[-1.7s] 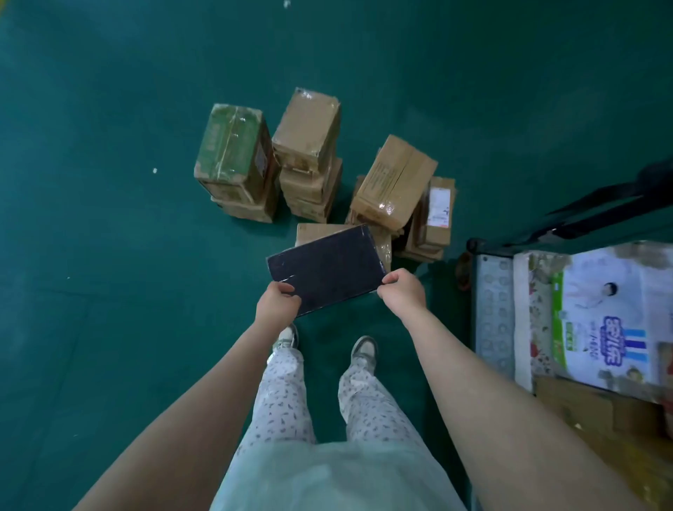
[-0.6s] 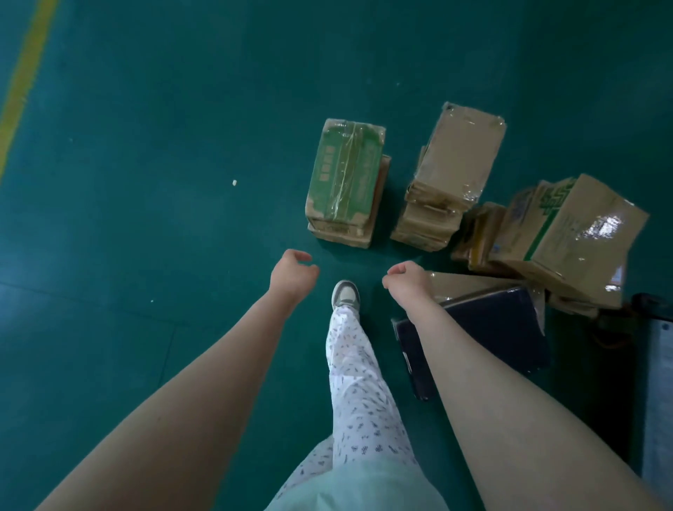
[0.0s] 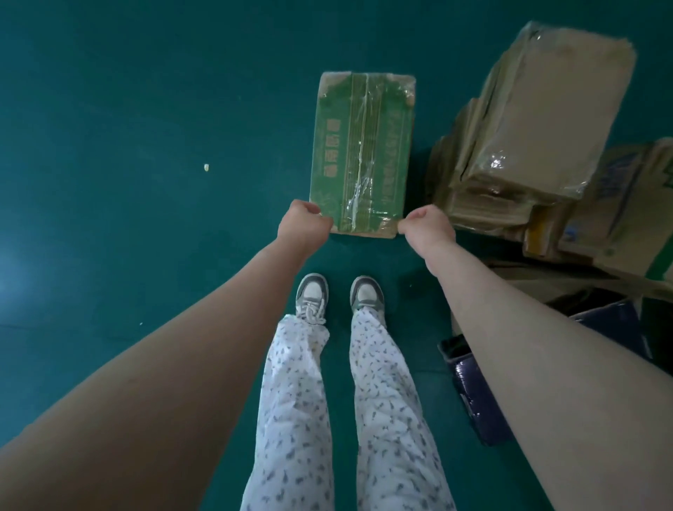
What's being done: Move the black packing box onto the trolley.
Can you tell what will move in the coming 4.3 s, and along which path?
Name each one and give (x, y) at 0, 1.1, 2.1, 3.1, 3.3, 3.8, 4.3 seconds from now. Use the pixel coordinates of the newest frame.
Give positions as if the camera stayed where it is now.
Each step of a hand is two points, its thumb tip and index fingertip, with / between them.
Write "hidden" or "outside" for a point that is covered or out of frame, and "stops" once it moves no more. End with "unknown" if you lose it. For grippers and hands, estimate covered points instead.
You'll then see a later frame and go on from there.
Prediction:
green-topped cardboard box: (364, 154) (355, 168) hidden hidden hidden hidden hidden
left hand: (322, 216)/(316, 207) (315, 171)/(303, 174) unknown
right hand: (406, 227)/(406, 223) (380, 171)/(413, 176) unknown

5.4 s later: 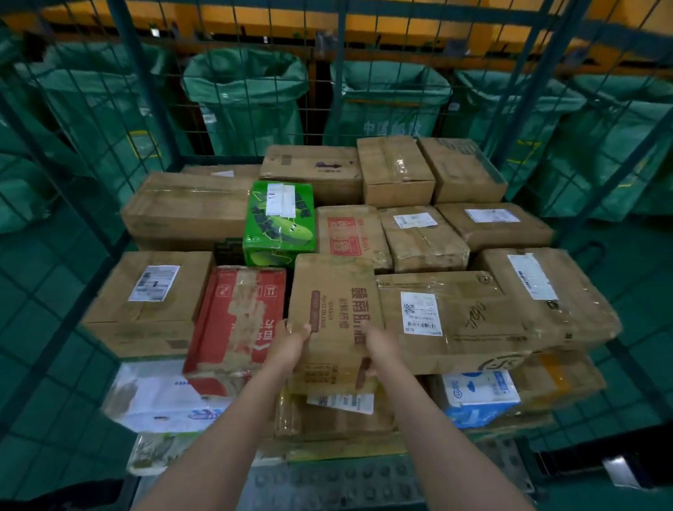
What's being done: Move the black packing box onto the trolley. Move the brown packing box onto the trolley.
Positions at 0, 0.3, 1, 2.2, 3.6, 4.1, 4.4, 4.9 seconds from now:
left hand: (307, 322)/(292, 319) (305, 322)/(294, 318) (305, 321)/(279, 314) (220, 476)/(211, 500) outside outside outside outside
right hand: (366, 320)/(365, 331) (359, 323)/(373, 319) (356, 336)/(384, 306) (259, 410)/(246, 388) outside outside outside outside

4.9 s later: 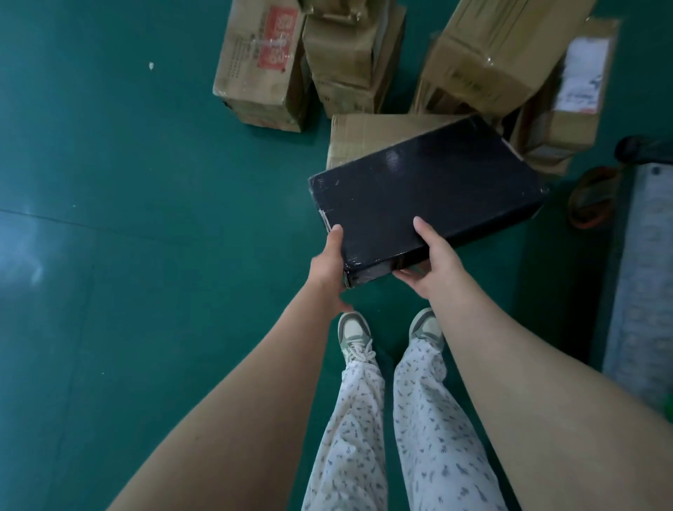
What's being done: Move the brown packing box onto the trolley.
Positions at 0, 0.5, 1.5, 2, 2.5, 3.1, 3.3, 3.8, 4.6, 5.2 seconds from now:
flat black box: (426, 198) (606, 201) hidden hidden hidden hidden hidden hidden hidden hidden
left hand: (344, 229)/(342, 254) (510, 194)/(467, 232) unknown
right hand: (406, 218)/(410, 231) (621, 208)/(575, 238) unknown

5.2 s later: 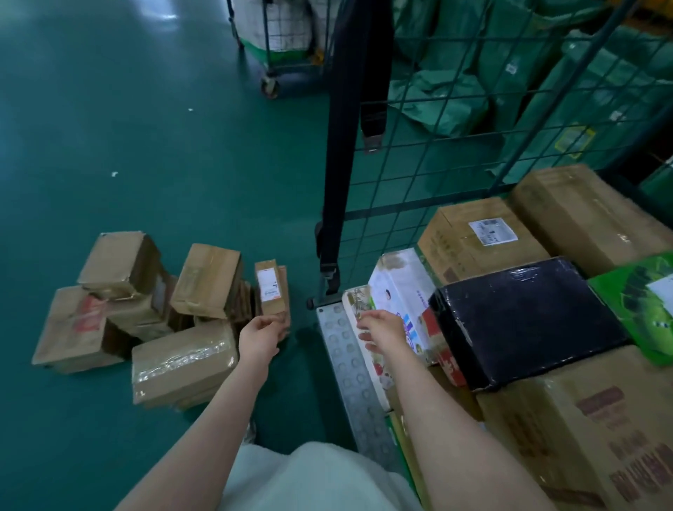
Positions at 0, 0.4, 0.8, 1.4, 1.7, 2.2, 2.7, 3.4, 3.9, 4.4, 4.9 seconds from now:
brown cardboard box with red stamp: (79, 329) (79, 329) (79, 329) (79, 329) (79, 329) (79, 329) (79, 329) (79, 329) (82, 317) (61, 311) outside
left hand: (275, 323)/(280, 322) (234, 326)/(236, 322) (165, 309)/(168, 305) (73, 316)/(77, 311) (78, 311)/(81, 305) outside outside outside (39, 351)/(33, 347) (27, 326)/(15, 331) outside
right hand: (364, 323)/(358, 316) (311, 317)/(305, 313) (245, 300)/(240, 298) (165, 273)/(158, 270) (165, 258)/(158, 259) (71, 283)/(63, 285) outside (36, 305)/(33, 307) (93, 339)/(114, 335) (68, 324)/(87, 323) outside/(4, 225)

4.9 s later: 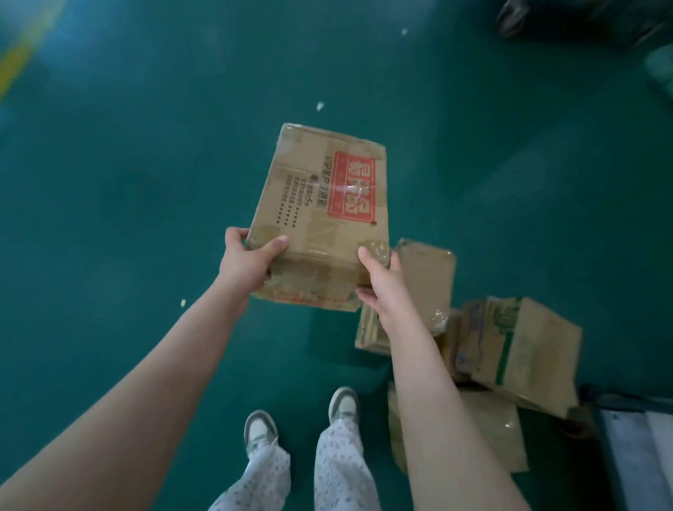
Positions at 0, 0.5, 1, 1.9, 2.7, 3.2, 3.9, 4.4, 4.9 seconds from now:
brown cardboard box with red stamp: (321, 214) (524, 185) outside hidden hidden hidden hidden outside outside
left hand: (285, 234)/(261, 234) (481, 169)/(422, 160) outside unknown
right hand: (358, 250)/(379, 244) (658, 258)/(658, 265) unknown

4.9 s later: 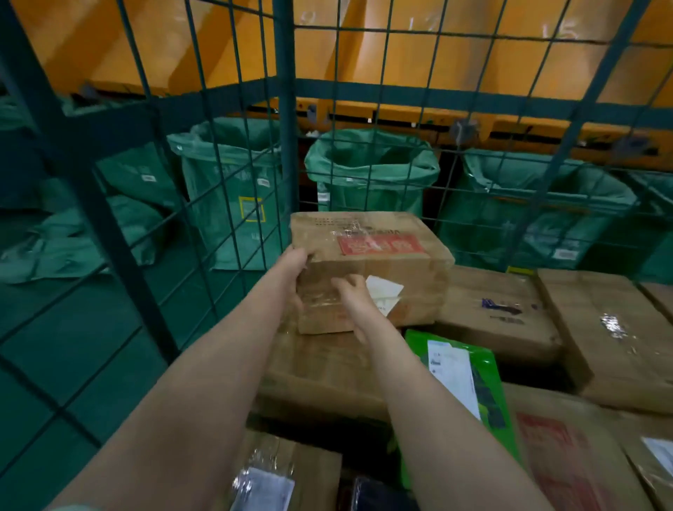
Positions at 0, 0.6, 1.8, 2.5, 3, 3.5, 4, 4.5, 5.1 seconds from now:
brown cardboard box with red stamp: (370, 269) (345, 254) (335, 255) (341, 255) stops
left hand: (316, 250)/(314, 256) (297, 254)/(295, 245) (383, 271)/(391, 258) (349, 258)/(354, 243) (326, 318)/(335, 303) outside unknown
right hand: (333, 279)/(342, 278) (370, 258)/(377, 247) (373, 282)/(390, 276) (373, 291)/(374, 274) (374, 318)/(383, 336) outside unknown

